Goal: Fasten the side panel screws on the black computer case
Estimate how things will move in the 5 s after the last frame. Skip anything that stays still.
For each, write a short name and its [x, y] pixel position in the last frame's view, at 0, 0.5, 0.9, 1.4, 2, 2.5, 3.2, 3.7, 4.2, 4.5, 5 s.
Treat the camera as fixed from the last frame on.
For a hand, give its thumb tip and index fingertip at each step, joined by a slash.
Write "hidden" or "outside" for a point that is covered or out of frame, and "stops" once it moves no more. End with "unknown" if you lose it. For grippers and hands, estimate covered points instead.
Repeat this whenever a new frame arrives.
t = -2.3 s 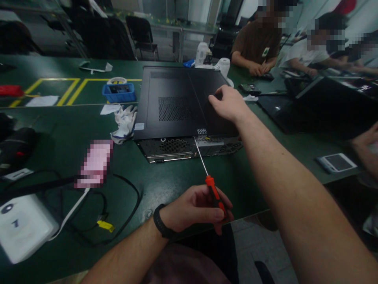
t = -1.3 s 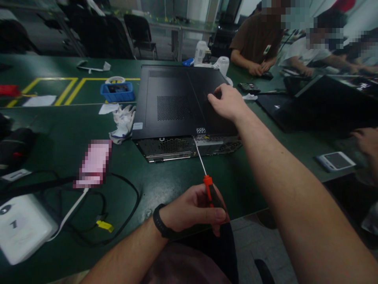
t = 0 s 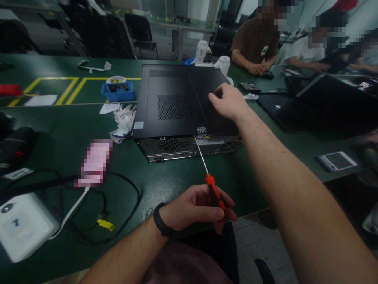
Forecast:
left hand: [225, 215]/[231, 207] [226, 213]/[230, 206] [226, 214]/[225, 208] [226, 217]/[221, 209] [225, 214]/[223, 208] [226, 214]/[229, 206] [226, 216]/[228, 207] [223, 213]/[227, 203] [225, 214]/[223, 206] [225, 216]/[229, 207] [224, 216]/[226, 207]

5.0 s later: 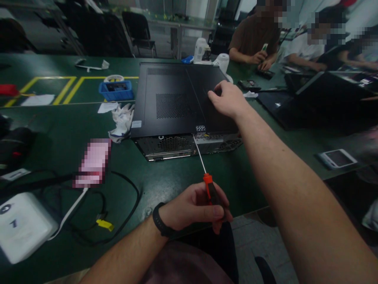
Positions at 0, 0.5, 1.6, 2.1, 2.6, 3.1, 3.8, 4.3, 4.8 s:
left hand: [223, 215]/[225, 206] [225, 217]/[221, 207] [225, 216]/[230, 207] [227, 216]/[224, 209] [225, 217]/[231, 205] [226, 217]/[224, 208] [223, 212]/[233, 205] [225, 213]/[237, 205] [225, 211]/[229, 211]

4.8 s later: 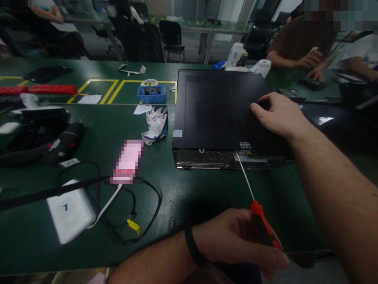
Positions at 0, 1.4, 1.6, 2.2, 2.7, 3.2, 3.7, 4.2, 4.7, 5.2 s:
left hand: [290, 267]/[280, 258] [288, 269]/[280, 250] [284, 271]/[286, 252] [285, 270]/[276, 250] [281, 265]/[267, 249] [284, 271]/[274, 253] [288, 274]/[284, 256] [287, 272]/[277, 251] [289, 273]/[271, 251] [290, 274]/[270, 250]

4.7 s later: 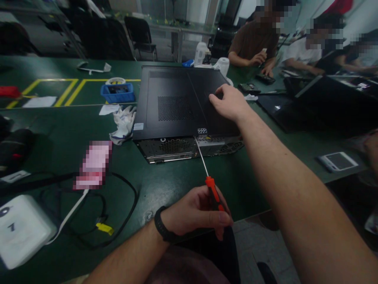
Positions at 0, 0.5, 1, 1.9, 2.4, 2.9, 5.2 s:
orange and black screwdriver: [210, 182] [209, 182] [210, 182] [211, 182] [210, 182] [211, 182] [221, 182]
left hand: [230, 221]/[224, 212] [230, 222]/[224, 211] [230, 223]/[229, 213] [229, 225]/[231, 211] [229, 223]/[227, 211] [228, 224]/[234, 213] [233, 219]/[239, 216]

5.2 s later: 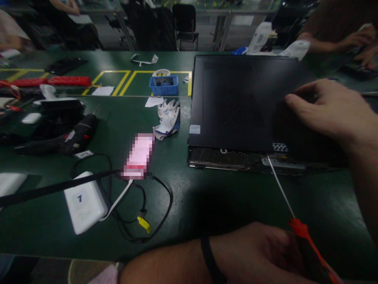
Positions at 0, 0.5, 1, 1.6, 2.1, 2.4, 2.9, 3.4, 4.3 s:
orange and black screwdriver: [299, 229] [291, 227] [291, 231] [293, 231] [290, 229] [288, 228] [291, 229] [289, 230] [284, 227]
left hand: outside outside/[326, 282] outside/[315, 282] outside/[320, 283] outside/[322, 280] outside/[307, 278] outside/[323, 280] outside/[305, 279] outside/[297, 269]

